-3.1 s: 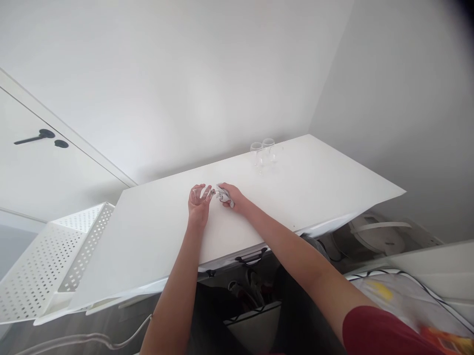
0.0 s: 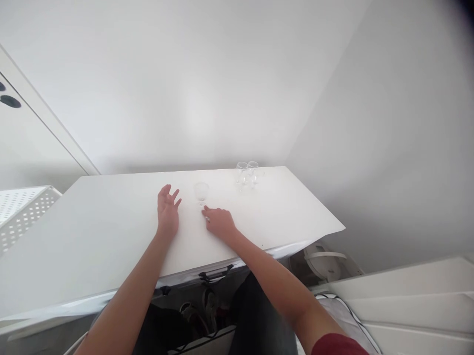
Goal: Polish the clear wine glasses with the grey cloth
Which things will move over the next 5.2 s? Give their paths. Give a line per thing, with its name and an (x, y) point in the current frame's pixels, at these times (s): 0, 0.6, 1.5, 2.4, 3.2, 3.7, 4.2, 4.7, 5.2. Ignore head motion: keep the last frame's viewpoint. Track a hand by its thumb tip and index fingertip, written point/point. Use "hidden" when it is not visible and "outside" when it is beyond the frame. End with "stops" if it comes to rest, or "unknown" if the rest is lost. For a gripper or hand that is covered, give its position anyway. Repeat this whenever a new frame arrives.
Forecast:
grey cloth: (207, 218) (263, 213) hidden hidden hidden hidden hidden hidden hidden
clear wine glass: (201, 196) (260, 188) stops
left hand: (170, 195)/(169, 186) (177, 196)/(175, 213) (207, 222)/(188, 224) (200, 212)/(184, 221) (198, 209)/(184, 221) (197, 205)/(188, 220) (212, 209)/(208, 197) (239, 198)/(234, 185) (242, 191)/(240, 184)
right hand: (210, 221)/(203, 214) (265, 213)/(258, 206) (223, 221)/(223, 221) (197, 216)/(197, 217) (197, 217)/(197, 216) (200, 215)/(199, 216) (241, 226)/(237, 216) (266, 207)/(270, 194) (264, 200)/(259, 187)

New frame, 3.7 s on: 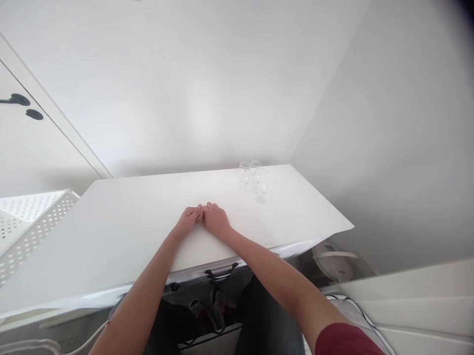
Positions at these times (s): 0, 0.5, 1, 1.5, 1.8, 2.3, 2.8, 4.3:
clear wine glass: (261, 184) (261, 184) (261, 184) (261, 184) (261, 184) (268, 187) (261, 193) (169, 227)
clear wine glass: (244, 171) (244, 171) (244, 171) (244, 171) (244, 171) (245, 170) (238, 175) (112, 228)
clear wine glass: (247, 179) (247, 179) (247, 179) (247, 179) (247, 179) (249, 179) (243, 185) (141, 223)
clear wine glass: (255, 170) (255, 170) (255, 170) (255, 170) (255, 170) (256, 168) (249, 172) (156, 201)
clear wine glass: (258, 177) (258, 177) (258, 177) (258, 177) (258, 177) (260, 177) (255, 183) (164, 212)
left hand: (202, 205)/(194, 219) (217, 208)/(213, 197) (244, 197)/(239, 185) (247, 191)/(244, 183) unknown
right hand: (206, 215)/(205, 215) (246, 226)/(242, 215) (271, 206)/(275, 193) (269, 199)/(264, 186) (264, 195)/(257, 183) (260, 195)/(253, 186) (254, 202)/(247, 191) (170, 236)/(167, 221)

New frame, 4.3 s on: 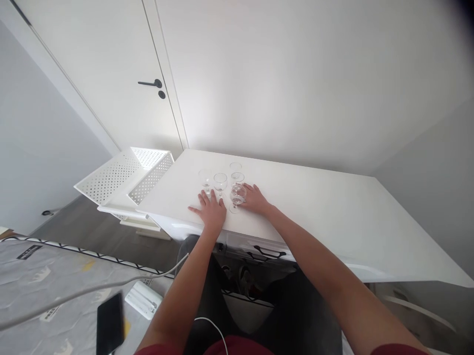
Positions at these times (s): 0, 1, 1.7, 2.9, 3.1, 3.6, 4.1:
grey cloth: hidden hidden hidden (273, 202) (285, 198) (289, 198) (295, 198)
clear wine glass: (238, 196) (227, 196) (227, 196) (226, 195) (228, 196) (262, 196) (268, 196)
left hand: (220, 199)/(212, 191) (217, 197)/(206, 191) (215, 206)/(208, 196) (219, 196)/(227, 194) (221, 197)/(229, 195) (272, 199)/(261, 190) (268, 190)/(269, 188)
right hand: (236, 204)/(233, 192) (229, 203)/(229, 193) (231, 203)/(231, 190) (282, 198)/(280, 195) (290, 198)/(287, 192) (293, 201)/(294, 192) (304, 205)/(303, 201)

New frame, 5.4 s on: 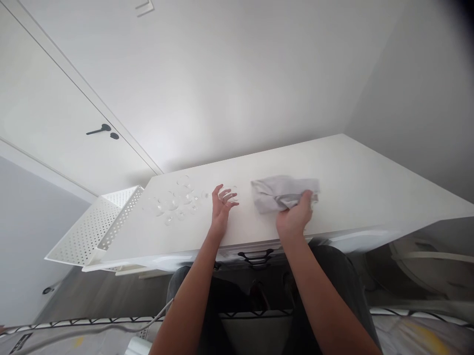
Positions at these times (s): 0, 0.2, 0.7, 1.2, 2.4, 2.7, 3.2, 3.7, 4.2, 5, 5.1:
grey cloth: (281, 193) (264, 192) (246, 201) (255, 201) (256, 200) (254, 205) (253, 205) (259, 199) (265, 196) (281, 187) (282, 187)
clear wine glass: (224, 195) (227, 196) (234, 199) (243, 202) (242, 201) (242, 203) (242, 204) (245, 199) (245, 196) (250, 190) (247, 185)
left hand: (228, 201)/(223, 187) (228, 199)/(229, 186) (238, 204)/(237, 189) (234, 197)/(228, 201) (228, 193)/(225, 204) (228, 193)/(225, 204) (229, 194)/(225, 205) (232, 194)/(229, 203) (236, 195)/(233, 204) (244, 200)/(245, 205) (240, 198)/(240, 204)
right hand: (306, 192)/(299, 189) (274, 192)/(266, 193) (249, 197)/(251, 185) (261, 193)/(255, 186) (261, 194)/(254, 192) (256, 197)/(249, 195) (255, 199)/(247, 198) (262, 193)/(256, 190) (270, 190)/(266, 186) (285, 187)/(298, 175) (285, 186)/(293, 175)

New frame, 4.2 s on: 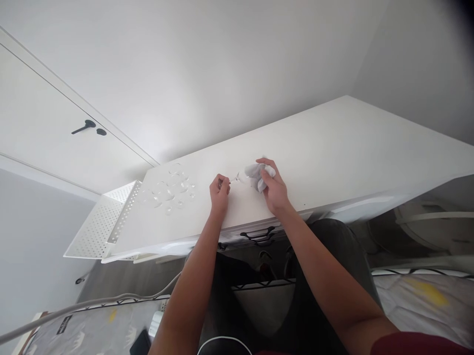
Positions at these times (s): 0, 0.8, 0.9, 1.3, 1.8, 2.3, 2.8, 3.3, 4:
grey cloth: (258, 175) (276, 163) (277, 162) (250, 171) (255, 172) (253, 160) (248, 170) (259, 157) (234, 173)
clear wine glass: (240, 177) (245, 171) (240, 165) (244, 166) (245, 169) (245, 170) (246, 172) (241, 171) (235, 169)
left hand: (229, 178)/(228, 187) (238, 181)/(240, 187) (233, 179)/(235, 186) (238, 182)/(239, 194) (238, 183)/(238, 195) (246, 189)/(241, 197) (239, 184)/(238, 196) (244, 187)/(241, 198) (236, 185)/(238, 187)
right hand: (263, 167)/(259, 164) (279, 162)/(293, 148) (279, 161)/(289, 148) (268, 164)/(251, 167) (274, 164)/(248, 164) (246, 184)/(242, 189) (266, 162)/(248, 166) (246, 177)/(242, 179) (248, 169)/(233, 172)

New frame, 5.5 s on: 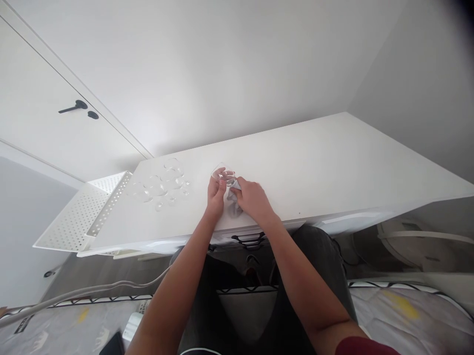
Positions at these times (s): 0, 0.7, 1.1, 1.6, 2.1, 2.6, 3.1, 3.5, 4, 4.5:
grey cloth: (234, 199) (246, 183) (248, 190) (250, 189) (252, 188) (256, 173) (271, 183) (285, 184) (278, 188) (286, 168)
left hand: (221, 180)/(225, 172) (229, 184)/(217, 171) (231, 183)/(223, 172) (232, 183)/(228, 176) (224, 179)/(223, 175) (217, 176)/(218, 174) (212, 175)/(213, 174) (215, 176)/(215, 174) stops
right hand: (230, 189)/(233, 193) (256, 170)/(250, 171) (251, 171)/(246, 171) unknown

